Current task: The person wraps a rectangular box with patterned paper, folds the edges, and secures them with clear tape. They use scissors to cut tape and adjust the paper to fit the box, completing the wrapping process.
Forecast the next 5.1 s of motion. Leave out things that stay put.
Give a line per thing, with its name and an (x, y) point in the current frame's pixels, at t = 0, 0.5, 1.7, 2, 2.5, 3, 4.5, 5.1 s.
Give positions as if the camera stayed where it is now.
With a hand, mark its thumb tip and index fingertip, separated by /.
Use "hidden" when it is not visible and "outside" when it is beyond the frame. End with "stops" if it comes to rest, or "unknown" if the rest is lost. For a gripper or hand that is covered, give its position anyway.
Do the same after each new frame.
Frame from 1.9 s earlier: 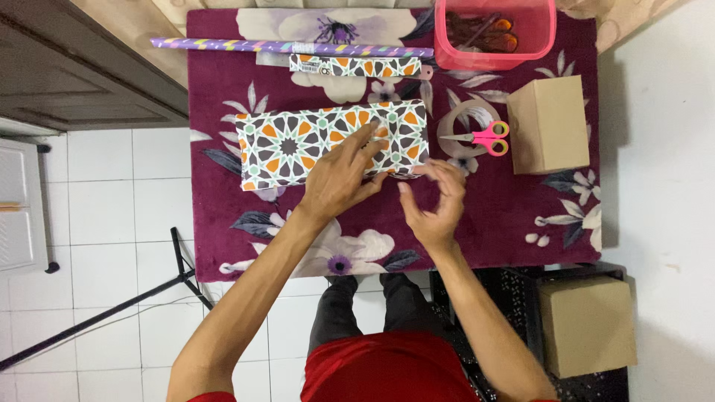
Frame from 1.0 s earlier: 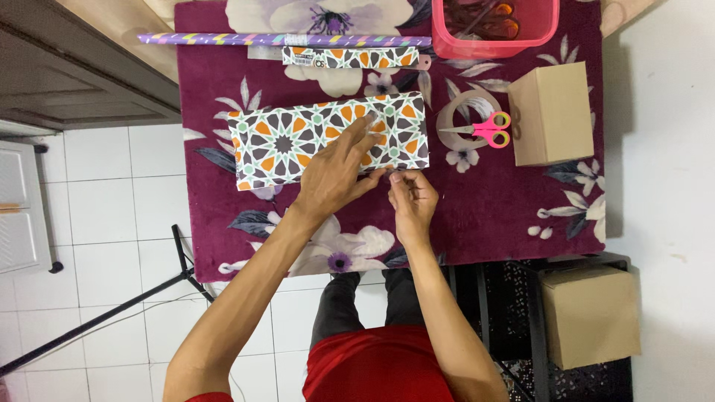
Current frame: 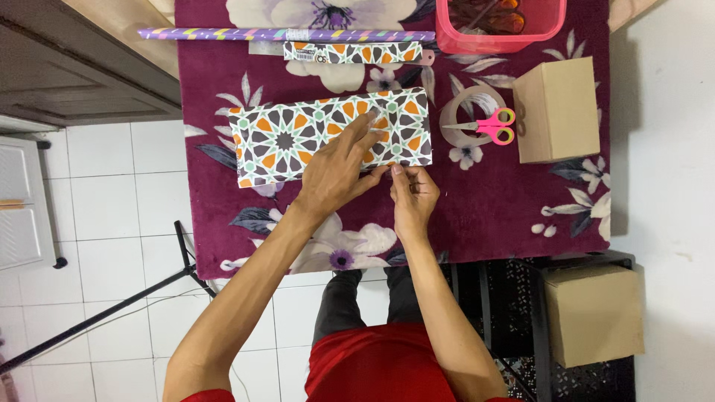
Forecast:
left hand: (386, 169)/(377, 131) (384, 169)/(376, 131) (384, 169)/(376, 132) (386, 170)/(376, 131) (383, 170)/(378, 132) (379, 170)/(382, 133) (387, 169)/(376, 131) (362, 180)/(337, 137)
right hand: (396, 167)/(395, 177) (398, 173)/(397, 180) (396, 164)/(394, 174) (397, 164)/(395, 176) (395, 158)/(397, 176) (390, 160)/(395, 178) (394, 169)/(390, 179) (397, 186)/(397, 191)

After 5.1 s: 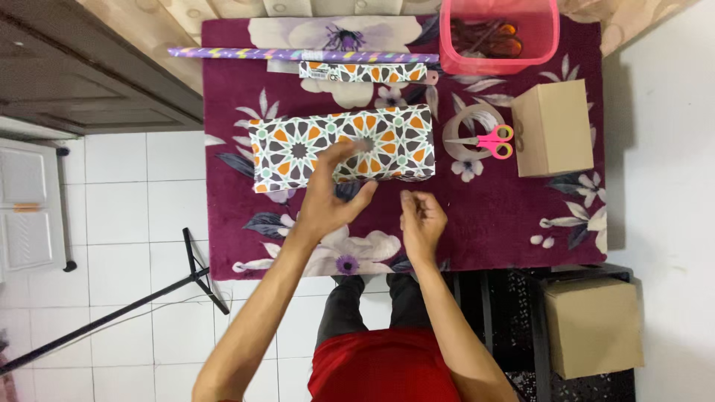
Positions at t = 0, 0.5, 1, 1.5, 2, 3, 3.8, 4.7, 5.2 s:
box wrapped in geometric patterned paper: (343, 147) (343, 147) (343, 147) (349, 140) (349, 130) stops
left hand: (373, 186)/(353, 146) (335, 230)/(307, 206) (265, 189)/(230, 163) (309, 195)/(296, 167) (325, 188)/(320, 178) (342, 177)/(333, 164) (317, 193)/(314, 195) (313, 192)/(315, 184) (316, 193)/(314, 181)
right hand: (404, 195)/(404, 200) (361, 226)/(356, 219) (343, 218)/(359, 195) (368, 163)/(366, 139) (337, 179)/(344, 162) (348, 173)/(357, 155) (348, 172)/(359, 151) (351, 187)/(366, 172) (346, 195)/(349, 193)

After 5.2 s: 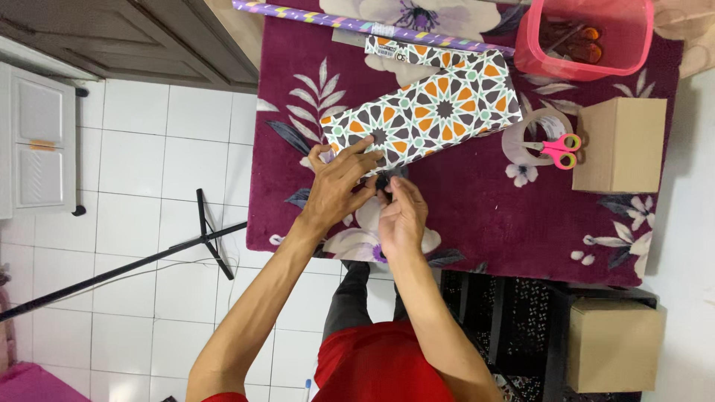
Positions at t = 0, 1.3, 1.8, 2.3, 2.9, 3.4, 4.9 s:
box wrapped in geometric patterned paper: (421, 116) (421, 114) (421, 115) (421, 116) (421, 117) (420, 115) (398, 137)
left hand: (374, 179)/(377, 167) (373, 187)/(389, 170) (372, 184)/(387, 168) (375, 184)/(386, 168) (374, 185)/(384, 170) (373, 184)/(386, 166) (407, 176)/(415, 164)
right hand: (397, 184)/(400, 183) (396, 177)/(396, 183) (394, 177)/(395, 184) (391, 175)/(388, 176) (390, 174)/(386, 179) (388, 175)/(385, 185) (429, 179)/(433, 175)

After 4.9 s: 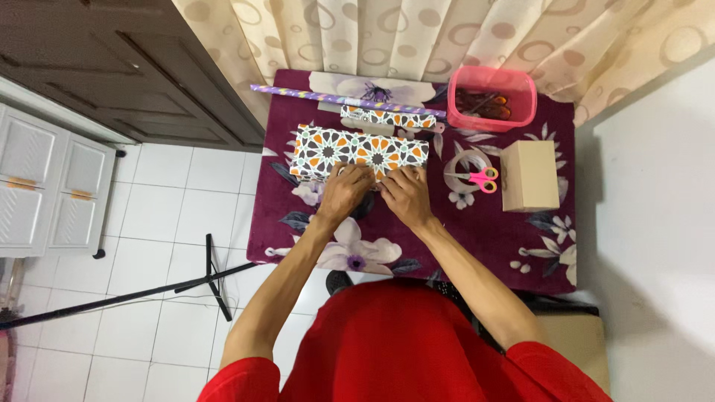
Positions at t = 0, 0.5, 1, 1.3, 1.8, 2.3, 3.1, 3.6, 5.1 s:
left hand: (368, 186)/(373, 177) (369, 187)/(373, 181) (368, 187)/(374, 180) (368, 186)/(374, 179) (365, 188)/(368, 173) (332, 180)/(335, 173) (328, 179)/(332, 171) (335, 180)/(335, 173) (372, 186)/(369, 178)
right hand: (383, 188)/(385, 184) (382, 191)/(381, 185) (382, 187)/(382, 182) (385, 187)/(386, 184) (386, 189)/(388, 184) (340, 179)/(339, 172) (342, 180)/(343, 177) (347, 185)/(347, 178) (388, 191)/(392, 188)

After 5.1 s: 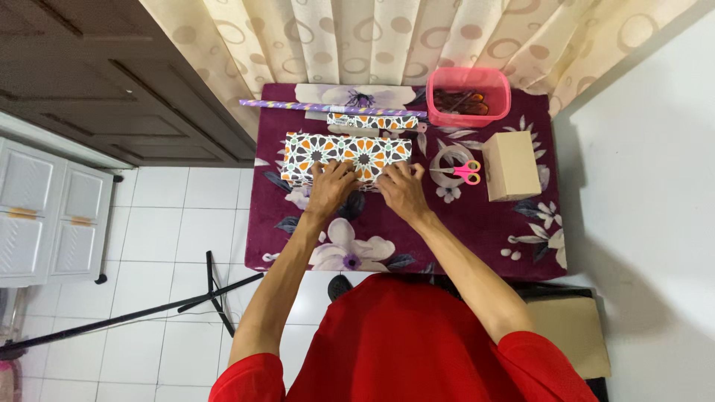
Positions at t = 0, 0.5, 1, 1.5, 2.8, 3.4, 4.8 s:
left hand: (360, 183)/(355, 176) (326, 188)/(321, 177) (347, 209)/(342, 174) (323, 208)/(312, 167) (325, 208)/(309, 166) (325, 208)/(308, 167) (334, 191)/(324, 179)
right hand: (375, 186)/(379, 183) (391, 191)/(395, 174) (355, 198)/(350, 166) (354, 204)/(349, 170) (364, 204)/(370, 159) (361, 204)/(366, 159) (347, 176)/(353, 140)

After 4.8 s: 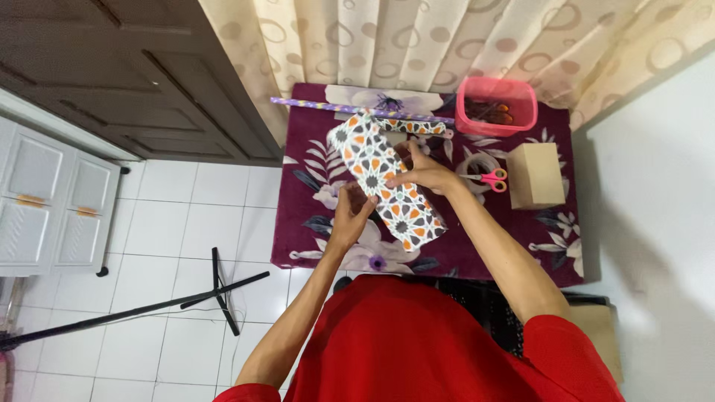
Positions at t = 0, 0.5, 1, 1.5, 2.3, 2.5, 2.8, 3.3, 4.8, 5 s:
box wrapped in geometric patterned paper: (383, 180) (410, 180) (403, 179) (386, 179) (361, 176) (360, 181) (357, 177) (374, 184) (377, 178) (376, 178)
left hand: (376, 200)/(364, 187) (403, 255)/(381, 200) (365, 226)/(364, 207) (362, 198)/(347, 182) (373, 190)/(336, 173) (368, 193)/(330, 177) (343, 182)/(365, 150) (375, 208)/(375, 159) (428, 151)/(426, 146) (432, 149)/(428, 148)
right hand: (391, 185)/(394, 149) (415, 175)/(423, 166) (410, 174)/(421, 170) (391, 177)/(399, 165) (365, 170)/(360, 162) (367, 178)/(364, 167) (357, 228)/(379, 169) (403, 205)/(387, 162) (434, 158)/(429, 160) (433, 156)/(429, 161)

